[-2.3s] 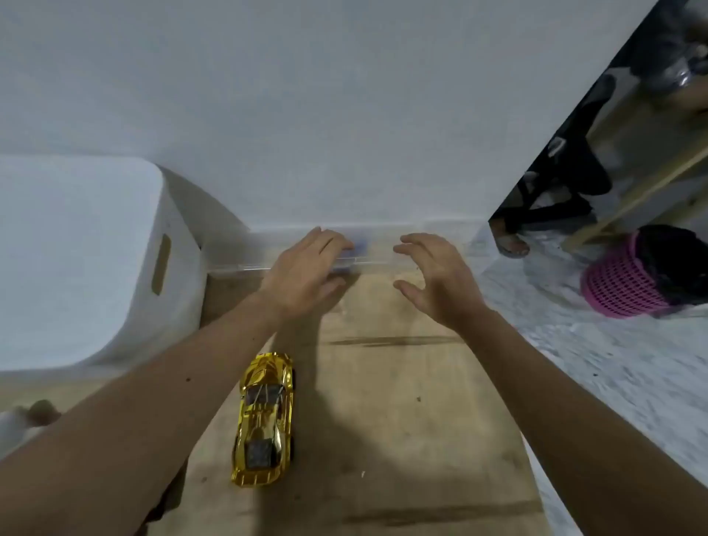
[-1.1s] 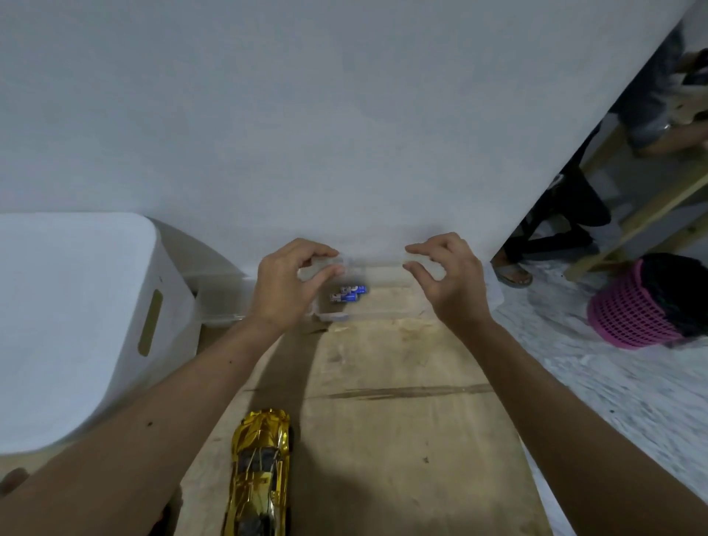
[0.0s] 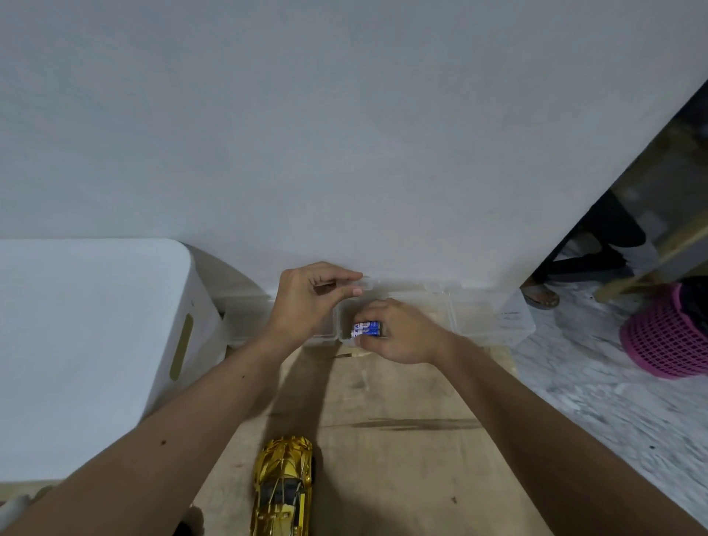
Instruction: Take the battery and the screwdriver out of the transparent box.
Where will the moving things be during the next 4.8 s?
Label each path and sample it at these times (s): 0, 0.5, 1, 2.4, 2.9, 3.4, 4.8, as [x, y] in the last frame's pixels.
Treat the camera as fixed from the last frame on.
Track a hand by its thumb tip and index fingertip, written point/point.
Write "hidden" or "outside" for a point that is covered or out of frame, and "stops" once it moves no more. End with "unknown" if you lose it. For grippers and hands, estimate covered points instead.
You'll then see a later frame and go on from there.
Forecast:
three blue and white batteries: [367, 328] [365, 333] [368, 329] [376, 450] [365, 450] [366, 465] [369, 454]
transparent box lid: [396, 286] [397, 286] [394, 287] [396, 327] [396, 327] [397, 327] [407, 324]
left hand: [358, 291]/[356, 276] [357, 290]/[355, 275] [359, 292]/[356, 277] [352, 340]/[356, 332] [350, 340]/[355, 333] [350, 340]/[355, 331] [275, 345]/[262, 320]
right hand: [358, 338]/[360, 332] [354, 337]/[345, 337] [357, 340]/[351, 334] [412, 458]/[369, 413] [365, 436]/[351, 415] [355, 492]/[350, 436] [319, 356]/[322, 326]

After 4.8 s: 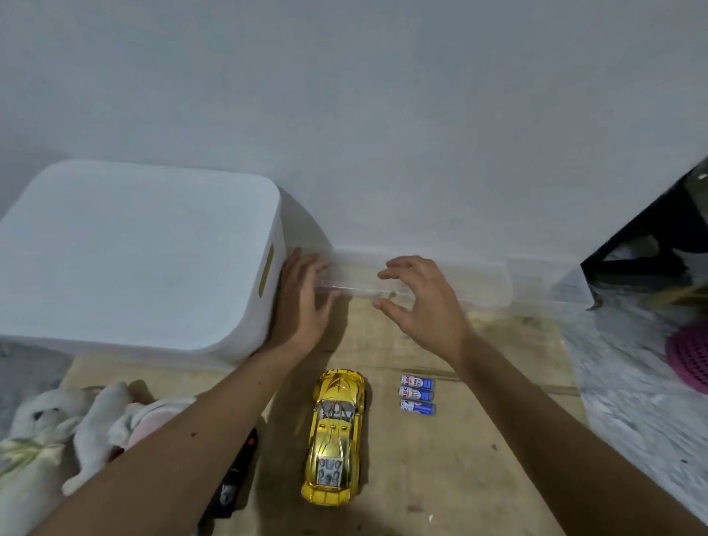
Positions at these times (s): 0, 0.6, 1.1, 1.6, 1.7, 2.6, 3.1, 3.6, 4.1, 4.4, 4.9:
red screwdriver with clear handle: hidden hidden hidden hidden hidden [345, 270] [345, 270] [345, 270] [347, 279] [346, 269] [379, 269]
transparent box lid: [348, 272] [348, 264] [353, 258] [350, 261] [349, 259] [352, 245] [351, 238] [345, 237] [341, 238] [342, 244] [351, 264]
left hand: [335, 291]/[325, 267] [329, 282]/[327, 272] [330, 272]/[327, 258] [333, 276]/[329, 267] [334, 275]/[330, 264] [341, 284]/[315, 244] [345, 287]/[296, 238] [346, 287]/[296, 235] [345, 287]/[297, 236] [345, 287]/[298, 236] [334, 292]/[317, 261]
right hand: [378, 302]/[382, 276] [376, 289]/[379, 275] [377, 276]/[381, 264] [375, 284]/[382, 269] [376, 281]/[384, 266] [374, 262]/[379, 251] [373, 243]/[396, 237] [359, 275]/[357, 259] [365, 285]/[358, 276] [364, 270]/[357, 263] [405, 286]/[403, 274]

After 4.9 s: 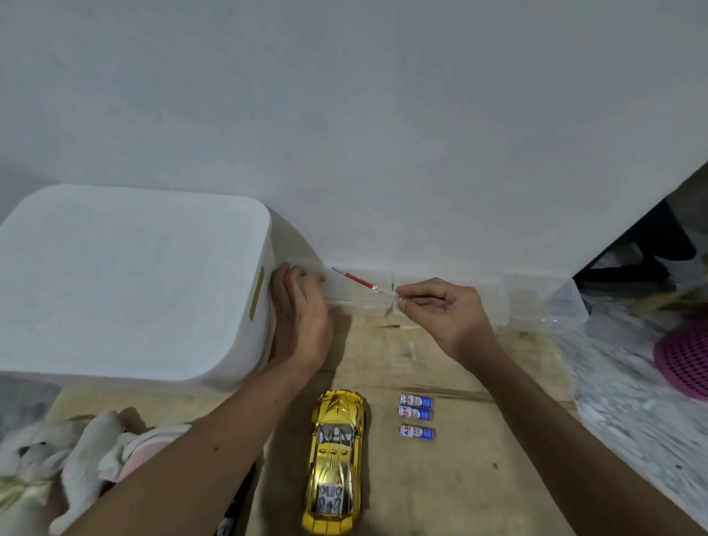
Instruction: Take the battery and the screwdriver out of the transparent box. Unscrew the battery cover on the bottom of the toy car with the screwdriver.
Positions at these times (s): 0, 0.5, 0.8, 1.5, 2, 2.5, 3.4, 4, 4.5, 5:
gold toy car: [335, 461] [335, 461] [335, 461] [335, 461] [335, 461] [345, 435] [353, 396] [354, 383] [345, 365] [335, 324]
red screwdriver with clear handle: [377, 288] [398, 331] [410, 379] [413, 384] [409, 389] [415, 387] [418, 375] [426, 369] [434, 353] [466, 257]
black battery cover: hidden hidden hidden hidden hidden hidden [357, 413] [353, 395] [345, 370] [324, 322]
left hand: [331, 311]/[314, 280] [326, 314]/[322, 294] [330, 317]/[323, 292] [335, 332]/[322, 298] [348, 394]/[318, 353] [377, 461]/[328, 391] [369, 405]/[354, 343] [353, 372]/[327, 293] [333, 339]/[310, 269] [333, 336]/[290, 226]
right hand: [403, 306]/[401, 293] [425, 348]/[424, 336] [436, 386]/[433, 378] [438, 389]/[438, 375] [416, 402]/[416, 385] [439, 396]/[434, 383] [445, 384]/[431, 371] [450, 379]/[438, 366] [453, 364]/[448, 348] [518, 266]/[531, 233]

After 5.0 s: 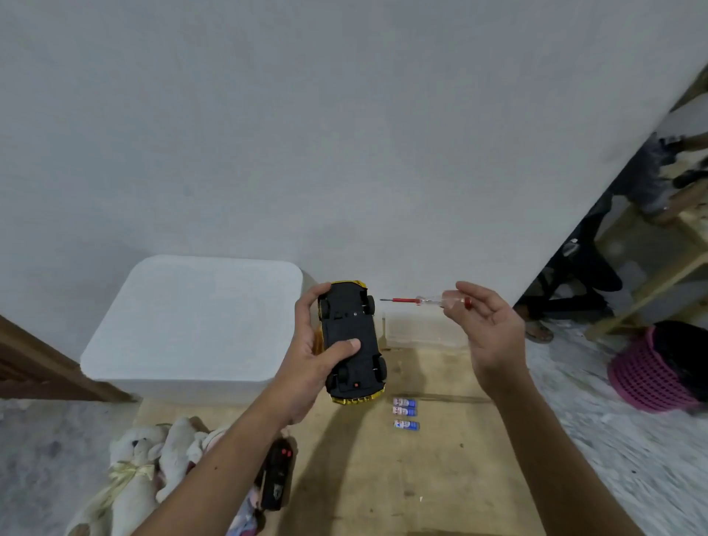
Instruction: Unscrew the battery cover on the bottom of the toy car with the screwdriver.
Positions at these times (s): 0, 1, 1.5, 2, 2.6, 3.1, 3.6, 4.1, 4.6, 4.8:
gold toy car: [352, 341] [334, 265] [335, 266] [331, 271] [338, 274] [348, 276] [351, 277] [356, 271] [353, 270] [356, 275]
red screwdriver with clear handle: [425, 301] [428, 157] [427, 154] [405, 169] [402, 158] [406, 156] [406, 153] [423, 137] [423, 135] [416, 140]
black battery cover: [352, 337] [336, 258] [337, 259] [333, 266] [340, 267] [350, 267] [353, 268] [358, 262] [353, 261] [357, 265]
left hand: [357, 344]/[332, 287] [338, 266]/[316, 198] [336, 266]/[315, 195] [335, 272]/[312, 202] [344, 280]/[316, 199] [353, 281]/[327, 201] [356, 281]/[330, 200] [362, 276]/[336, 190] [357, 275]/[330, 186] [360, 281]/[333, 193]
right hand: [451, 305]/[458, 287] [461, 130]/[468, 101] [458, 125]/[464, 98] [428, 156]/[427, 114] [410, 136]/[429, 88] [417, 133]/[452, 64] [421, 126]/[446, 61] [444, 103]/[472, 33] [435, 108]/[482, 19] [442, 115]/[474, 27]

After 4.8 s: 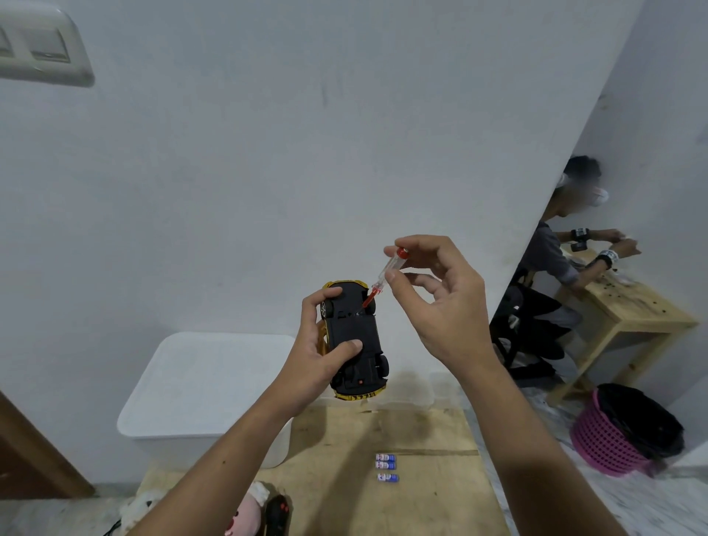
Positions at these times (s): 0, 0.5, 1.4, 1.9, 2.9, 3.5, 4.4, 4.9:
gold toy car: [354, 339] [352, 345] [352, 343] [341, 351] [328, 417] [324, 427] [331, 413] [334, 404]
red screwdriver with clear handle: [383, 281] [385, 291] [385, 293] [388, 337] [368, 480] [362, 488] stops
black battery cover: [354, 334] [352, 340] [352, 337] [342, 348] [330, 416] [325, 424] [330, 410] [331, 401]
left hand: [356, 343]/[341, 294] [354, 348]/[341, 300] [355, 346]/[342, 301] [342, 357]/[332, 316] [333, 427]/[324, 384] [330, 435]/[321, 394] [337, 431]/[318, 369] [340, 447]/[321, 357]
right hand: [392, 272]/[400, 247] [399, 282]/[405, 255] [393, 284]/[405, 268] [402, 345]/[398, 330] [369, 505]/[375, 502] [361, 506]/[371, 503] [348, 396]/[347, 377] [336, 387]/[330, 375]

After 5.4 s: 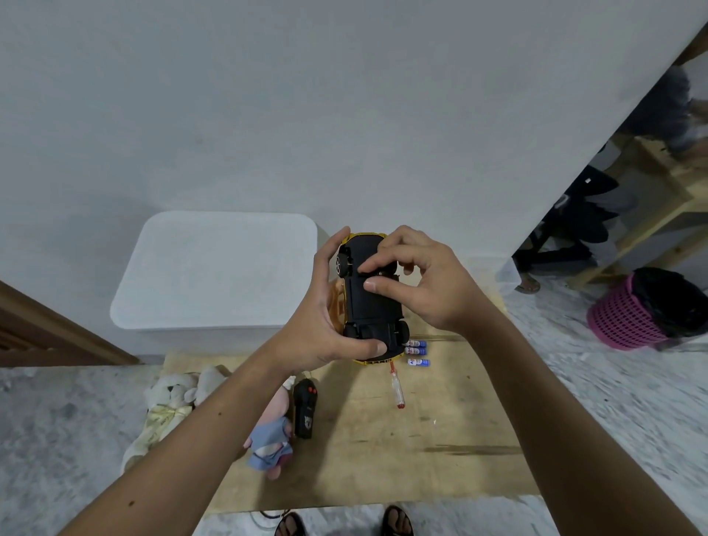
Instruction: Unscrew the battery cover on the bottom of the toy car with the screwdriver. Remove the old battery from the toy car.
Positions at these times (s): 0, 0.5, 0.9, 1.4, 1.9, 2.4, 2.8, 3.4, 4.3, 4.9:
gold toy car: [371, 296] [366, 292] [358, 287] [341, 293] [335, 306] [339, 308] [343, 314] [342, 311] [370, 274] [356, 279]
black battery cover: [372, 297] [367, 287] [362, 273] [391, 297] [373, 362] [371, 370] stops
left hand: [380, 347]/[354, 235] [373, 337]/[347, 231] [365, 331]/[339, 231] [348, 338]/[321, 243] [342, 348]/[317, 261] [345, 350]/[321, 263] [347, 355]/[324, 268] [348, 353]/[321, 260] [367, 325]/[355, 197] [355, 296]/[357, 214]
right hand: [368, 280]/[362, 268] [371, 277]/[362, 263] [375, 261]/[363, 252] [403, 287]/[396, 278] [381, 356]/[374, 349] [374, 357]/[368, 353] [375, 358]/[372, 356] [382, 335]/[382, 322] [379, 248]/[361, 241] [389, 247]/[375, 234]

